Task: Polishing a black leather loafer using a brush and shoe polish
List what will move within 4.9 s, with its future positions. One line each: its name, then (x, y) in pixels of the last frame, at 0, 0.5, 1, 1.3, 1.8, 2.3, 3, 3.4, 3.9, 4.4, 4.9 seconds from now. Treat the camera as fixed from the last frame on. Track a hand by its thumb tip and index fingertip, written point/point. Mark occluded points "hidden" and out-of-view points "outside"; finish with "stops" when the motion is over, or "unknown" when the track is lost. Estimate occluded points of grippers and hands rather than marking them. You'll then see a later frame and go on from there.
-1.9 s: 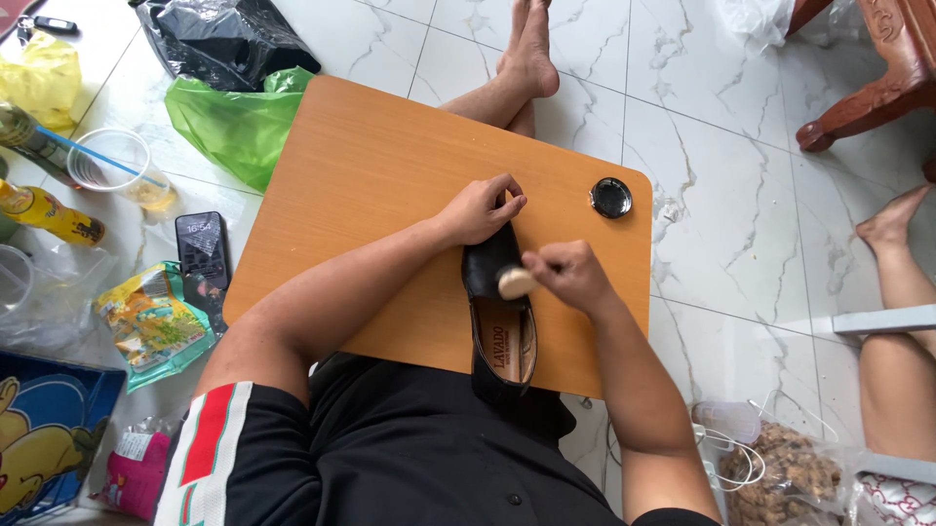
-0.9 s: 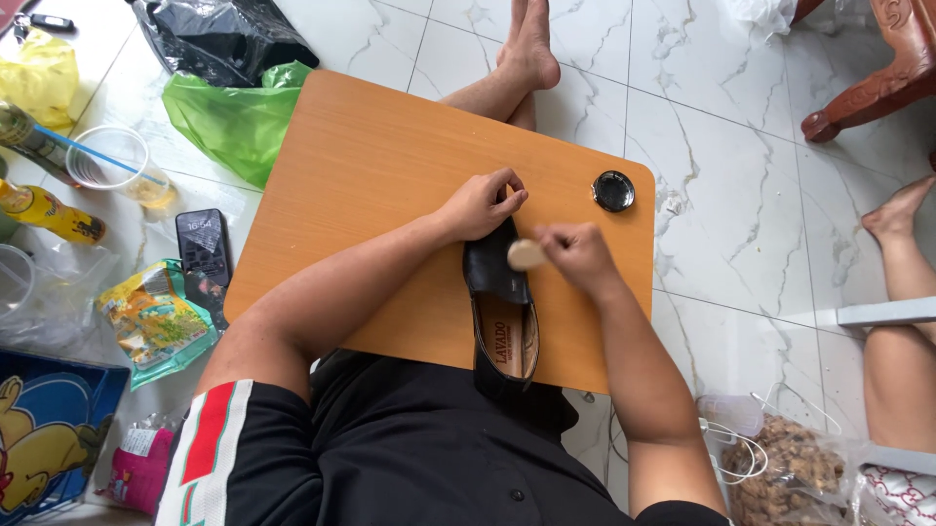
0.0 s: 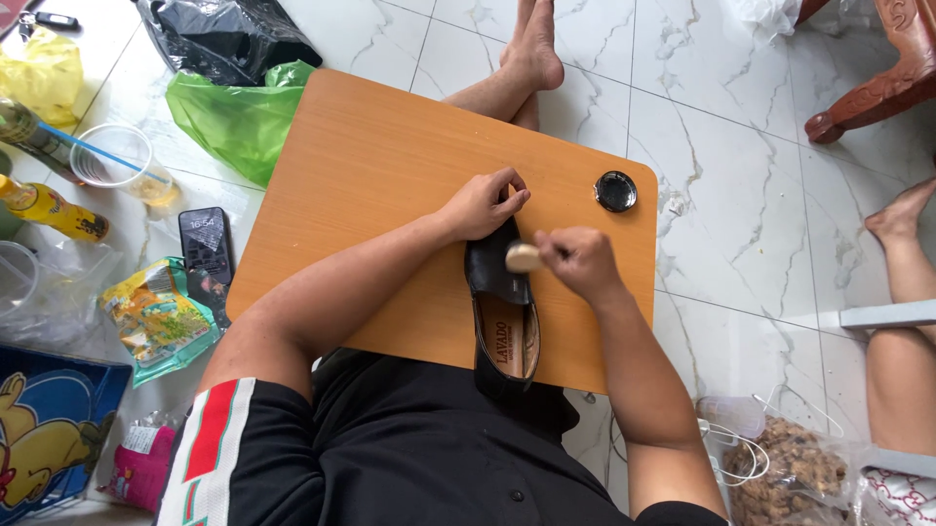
black leather loafer: (500, 297) (499, 295) (500, 296) (499, 297) (499, 298) (501, 298) (501, 298) (501, 298) (498, 298) (494, 288) (478, 239)
small wooden shoe brush: (529, 257) (534, 247) (526, 251) (521, 279) (529, 262) (539, 292) (535, 266) (519, 256) (513, 262) (532, 255) (531, 261)
left hand: (524, 198)/(520, 197) (525, 197)/(520, 196) (525, 197)/(520, 196) (525, 198)/(520, 197) (524, 198)/(520, 197) (525, 199)/(521, 198) (525, 201)/(520, 200) (525, 200)/(521, 200) (520, 182)/(516, 183) (517, 165)/(516, 178) (475, 113)/(466, 128)
right hand: (539, 240)/(561, 263) (542, 228)/(567, 254) (531, 233)/(558, 259) (524, 258)/(545, 277) (532, 241)/(540, 264) (527, 258)/(546, 282) (527, 245)/(551, 266) (524, 228)/(525, 245) (515, 244)/(519, 262) (541, 231)/(542, 273) (539, 240)/(542, 278)

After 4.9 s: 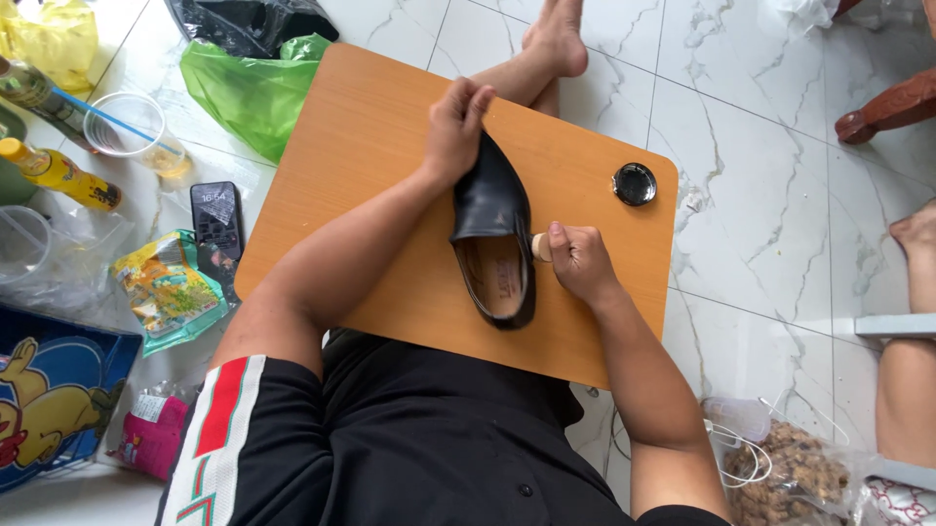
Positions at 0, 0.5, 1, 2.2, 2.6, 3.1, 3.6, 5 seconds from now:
black leather loafer: (491, 222) (475, 209) (483, 230) (480, 237) (479, 253) (488, 251) (492, 250) (481, 253)
small wooden shoe brush: (544, 247) (531, 256) (528, 256) (542, 204) (526, 200) (536, 195) (528, 210) (520, 213)
left hand: (492, 93)/(483, 108) (454, 84)/(460, 83) (479, 121)/(489, 139) (513, 133)/(517, 121) (509, 144)/(517, 127) (523, 151)/(527, 131) (513, 141)/(513, 138) (512, 159)/(508, 167)
right hand: (553, 226)/(555, 264) (537, 234)/(545, 264) (538, 237)/(540, 258) (552, 184)/(551, 188) (542, 185)/(544, 197) (551, 181)/(551, 194) (535, 193)/(543, 207) (530, 197)/(533, 207)

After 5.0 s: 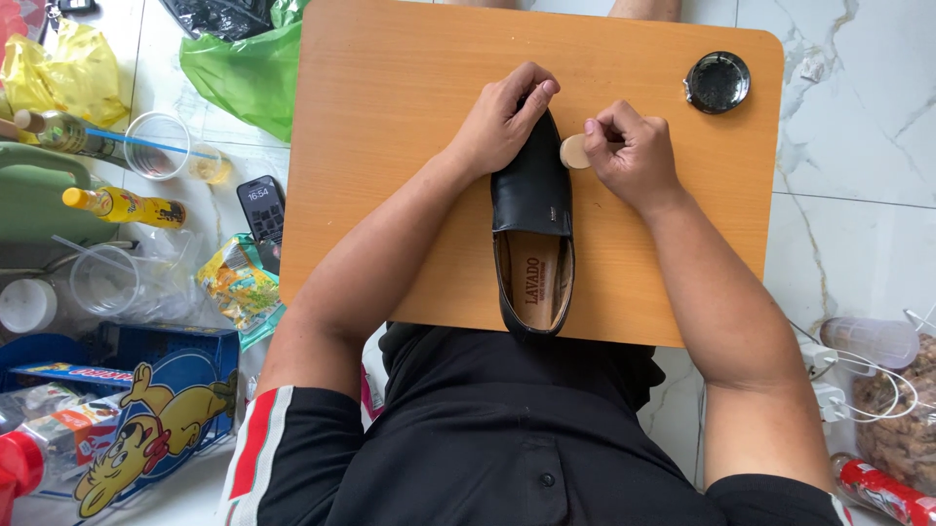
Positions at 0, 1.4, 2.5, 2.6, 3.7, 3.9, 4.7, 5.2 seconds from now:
small wooden shoe brush: (581, 150) (553, 182) (547, 176) (556, 163) (552, 180) (576, 136) (554, 188) (569, 166)
left hand: (551, 87)/(551, 94) (550, 95)/(552, 82) (557, 81)/(557, 75) (556, 81)/(558, 77) (557, 79)/(555, 82) (556, 83)/(554, 82) (559, 93)/(554, 88) (558, 94)/(558, 89)
right hand: (591, 125)/(597, 138) (550, 168)/(575, 174) (547, 152)/(569, 174) (555, 139)/(577, 162) (548, 157)/(573, 176) (577, 116)/(603, 142) (554, 170)/(574, 180) (568, 144)/(590, 166)

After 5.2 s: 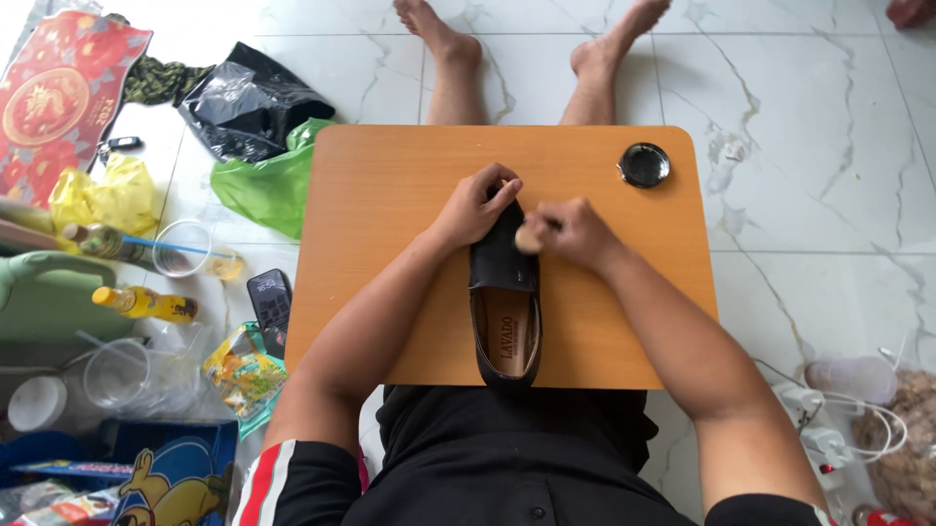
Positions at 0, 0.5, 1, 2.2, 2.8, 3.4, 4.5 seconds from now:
small wooden shoe brush: (532, 237) (536, 225) (520, 226) (528, 215) (511, 262) (533, 228) (519, 265)
right hand: (529, 220)/(550, 236) (533, 210)/(554, 225) (521, 210)/(542, 230) (531, 199)/(550, 221) (507, 241)/(531, 258) (529, 213)/(555, 231) (515, 249)/(542, 264)

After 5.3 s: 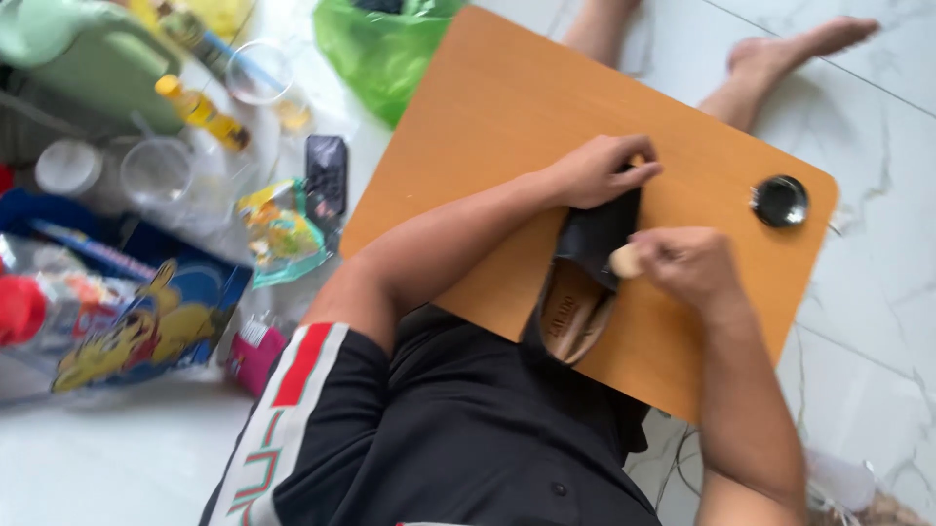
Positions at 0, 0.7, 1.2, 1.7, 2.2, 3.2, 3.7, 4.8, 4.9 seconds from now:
small wooden shoe brush: (630, 260) (667, 222) (679, 227) stops
left hand: (655, 172)/(652, 166) (655, 175)/(650, 175) (651, 167)/(648, 163) (657, 173)/(647, 175) (648, 180)/(635, 182) (650, 174)/(638, 176) (643, 173)/(636, 174) (651, 185)/(646, 182) (648, 182)/(644, 179)
right hand: (646, 246)/(650, 257) (669, 210)/(669, 222) (684, 230)/(686, 234) outside outside (679, 511)/(643, 520) (656, 498)/(660, 489) (632, 458)/(672, 457) (632, 435)/(667, 469)

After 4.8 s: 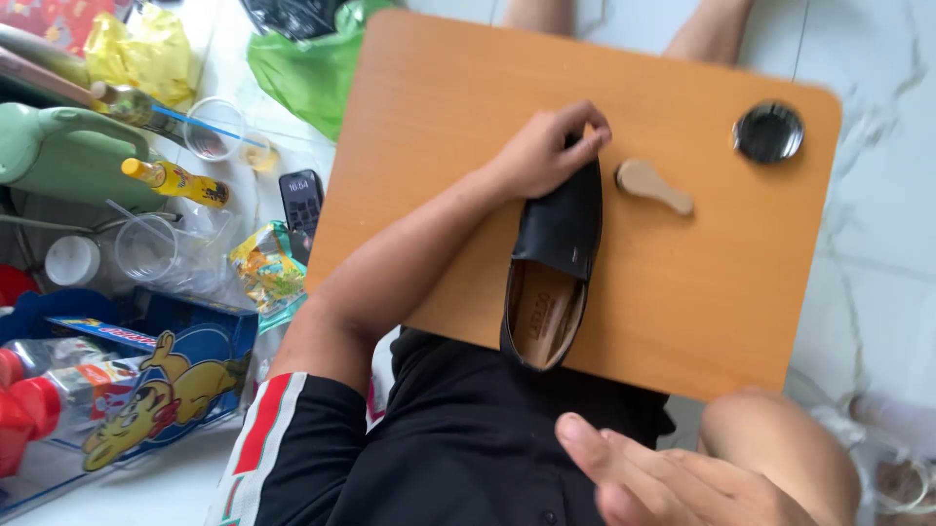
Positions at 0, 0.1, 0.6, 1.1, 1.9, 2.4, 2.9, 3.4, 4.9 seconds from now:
right hand: (597, 467)/(616, 475) (603, 435)/(621, 484) (676, 429)/(679, 443) outside outside outside outside outside outside

